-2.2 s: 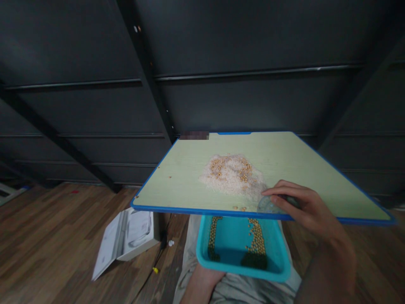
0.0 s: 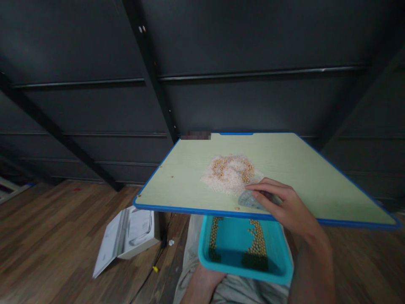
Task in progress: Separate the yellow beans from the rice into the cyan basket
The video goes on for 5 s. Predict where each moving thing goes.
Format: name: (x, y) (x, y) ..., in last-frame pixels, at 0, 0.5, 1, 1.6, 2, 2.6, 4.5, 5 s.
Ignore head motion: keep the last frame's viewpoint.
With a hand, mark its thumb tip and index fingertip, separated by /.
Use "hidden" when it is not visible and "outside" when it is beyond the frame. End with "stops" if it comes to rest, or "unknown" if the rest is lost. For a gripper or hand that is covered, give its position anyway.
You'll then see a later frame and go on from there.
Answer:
clear plastic protractor: (251, 199) (256, 195) (246, 188) (266, 165) (258, 172) (252, 176) (260, 198) (267, 180)
right hand: (255, 194)/(246, 191) (261, 193)/(253, 185) (251, 187)/(246, 183) (271, 175)/(282, 153) (263, 180)/(262, 164) (259, 184)/(257, 167) (268, 194)/(258, 188) (278, 180)/(271, 170)

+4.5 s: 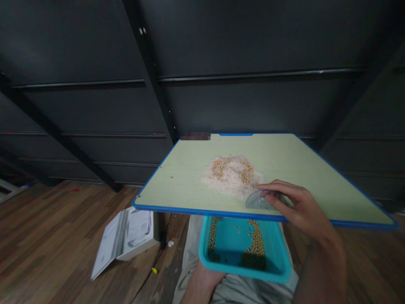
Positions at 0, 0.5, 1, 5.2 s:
clear plastic protractor: (259, 199) (266, 181) (264, 185) (254, 190)
right hand: (268, 195)/(257, 189) (277, 181)/(270, 171) (274, 182)/(269, 172) (266, 191)/(260, 186)

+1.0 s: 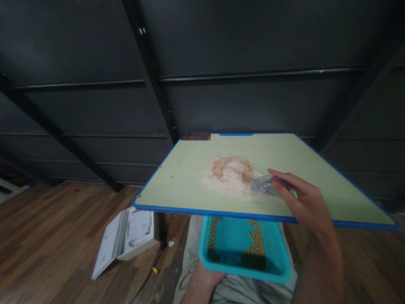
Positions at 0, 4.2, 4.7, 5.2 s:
clear plastic protractor: (264, 185) (254, 190) (261, 172) (257, 175)
right hand: (274, 182)/(269, 171) (266, 190)/(260, 186) (269, 169)/(265, 163) (267, 172)/(262, 166)

